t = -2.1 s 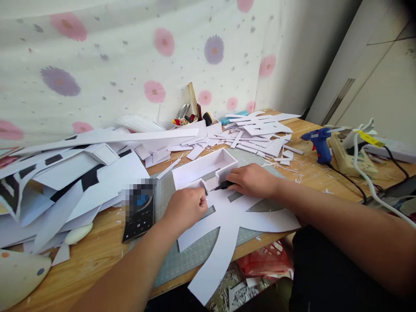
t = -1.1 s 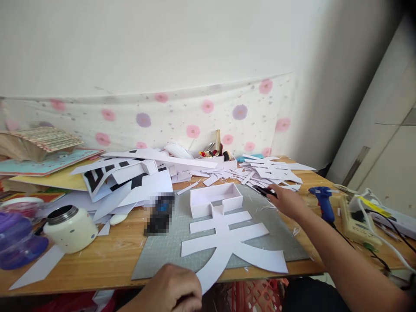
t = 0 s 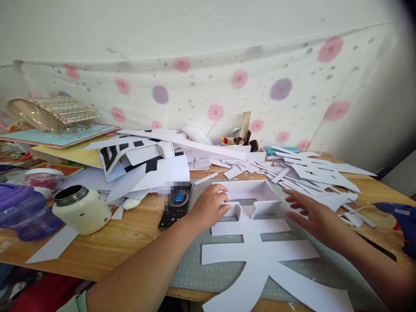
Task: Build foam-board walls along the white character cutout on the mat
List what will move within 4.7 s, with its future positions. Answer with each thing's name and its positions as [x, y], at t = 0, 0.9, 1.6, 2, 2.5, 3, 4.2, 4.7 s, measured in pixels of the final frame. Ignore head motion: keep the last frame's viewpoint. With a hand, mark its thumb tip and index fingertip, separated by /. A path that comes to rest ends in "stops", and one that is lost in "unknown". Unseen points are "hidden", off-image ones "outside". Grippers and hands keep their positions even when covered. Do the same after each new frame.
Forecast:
white foam character cutout with walls: [252, 240] [247, 229] [249, 236] [250, 237] [250, 238] [244, 234] [246, 241] [246, 241]
long white foam-board strip: [185, 142] [185, 142] [185, 142] [185, 142] [185, 142] [177, 132] [180, 149] [179, 155]
left hand: [229, 206]/[229, 205] [228, 198]/[225, 200] [220, 188]/[218, 181] [225, 202]/[219, 178] [226, 206]/[225, 180] [222, 208]/[224, 183] [211, 172]/[207, 171] [205, 169]/[202, 174]
right hand: [288, 212]/[283, 193] [291, 195]/[285, 188] [276, 180]/[274, 175] [287, 195]/[283, 186] [302, 196]/[292, 188] [262, 163]/[261, 156] [276, 189]/[279, 170] [267, 189]/[267, 169]

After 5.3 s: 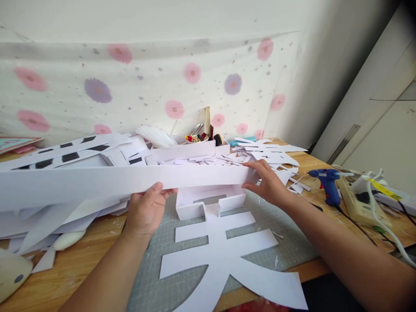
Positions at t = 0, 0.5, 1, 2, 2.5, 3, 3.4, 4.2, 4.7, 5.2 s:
black utility knife: [315, 207] [315, 207] [315, 207] [315, 207] [273, 188] [267, 195] [257, 206] [221, 197] [207, 196] [205, 194]
long white foam-board strip: [124, 180] [125, 185] [116, 184] [126, 197] [128, 194] [100, 199] [99, 200] [110, 198] [91, 197] [85, 192]
left hand: [163, 182]/[160, 179] [165, 182]/[156, 173] [147, 174]/[148, 171] [170, 193]/[166, 189] [173, 194]/[168, 188] [172, 194]/[168, 191] [171, 194]/[168, 190] [173, 192]/[170, 188] stops
right hand: [243, 184]/[242, 165] [248, 193]/[244, 171] [236, 176]/[225, 166] [234, 177]/[224, 172] [274, 188]/[269, 181] unknown

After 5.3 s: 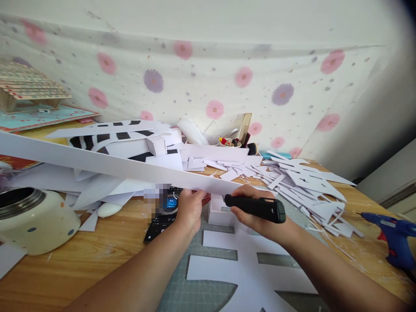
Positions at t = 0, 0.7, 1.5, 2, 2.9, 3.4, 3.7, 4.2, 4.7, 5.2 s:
black utility knife: [255, 207] [287, 203] [317, 248] [321, 263] [309, 291] [280, 296] [275, 292] outside [367, 249] [364, 258]
long white foam-board strip: [130, 169] [136, 167] [182, 174] [192, 178] [199, 168] [161, 156] [145, 153] [125, 9] [245, 74] [237, 75]
left hand: [209, 191]/[206, 182] [208, 188]/[204, 186] [215, 184]/[215, 173] [224, 202]/[233, 195] [240, 208]/[235, 203] [228, 205]/[227, 193] [220, 204]/[224, 188] [227, 248]/[229, 212] [250, 290]/[244, 261] [249, 292]/[242, 270]
right hand: [234, 210]/[232, 202] [260, 189]/[261, 166] [276, 230]/[287, 204] [270, 240]/[295, 218] [270, 245]/[276, 233] [265, 267]/[256, 263] [263, 269]/[252, 265] [329, 286]/[323, 233] [318, 238]/[277, 220] [316, 252]/[276, 227]

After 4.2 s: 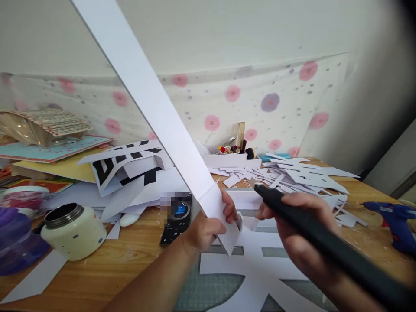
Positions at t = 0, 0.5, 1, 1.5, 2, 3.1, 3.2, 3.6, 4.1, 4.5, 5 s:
black utility knife: [328, 241] [300, 209] [298, 215] [318, 203] [311, 218] hidden hidden hidden [302, 221] stops
long white foam-board strip: [148, 95] [214, 109] [210, 110] [211, 108] [217, 136] [278, 244] [275, 241] [273, 216] [317, 174] [298, 178] [298, 178]
folded stack of short white foam pieces: hidden hidden hidden hidden hidden hidden hidden [243, 272] [225, 238] [229, 214] [238, 215]
left hand: [225, 234]/[225, 206] [243, 261]/[240, 243] [244, 263]/[238, 250] [240, 267]/[241, 239] [227, 260]/[241, 235] outside unknown
right hand: [289, 242]/[284, 207] [276, 209]/[254, 203] [274, 217]/[253, 208] [289, 194]/[277, 190] [312, 206]/[291, 198] [278, 221]/[263, 210] [275, 221]/[263, 213] [281, 203]/[276, 197] [278, 173]/[272, 162] [234, 260]/[234, 213] [258, 245]/[249, 221]

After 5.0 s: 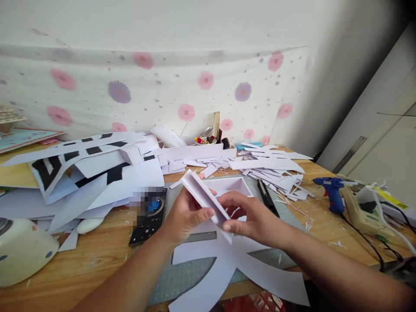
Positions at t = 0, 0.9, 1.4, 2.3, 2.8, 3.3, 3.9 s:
folded stack of short white foam pieces: [207, 204] [211, 198] [202, 197] [213, 183] [212, 183] [214, 184] [215, 184]
left hand: [213, 210]/[204, 180] [211, 207]/[214, 193] [206, 205]/[199, 184] [193, 188]/[195, 182] [193, 189]/[198, 186] [198, 192]/[202, 188] [200, 194]/[205, 188]
right hand: [223, 230]/[218, 208] [234, 205]/[231, 211] [216, 226]/[208, 196] [233, 185]/[232, 185] [231, 186]/[231, 186] [234, 185]/[234, 185] [237, 184]/[235, 185]

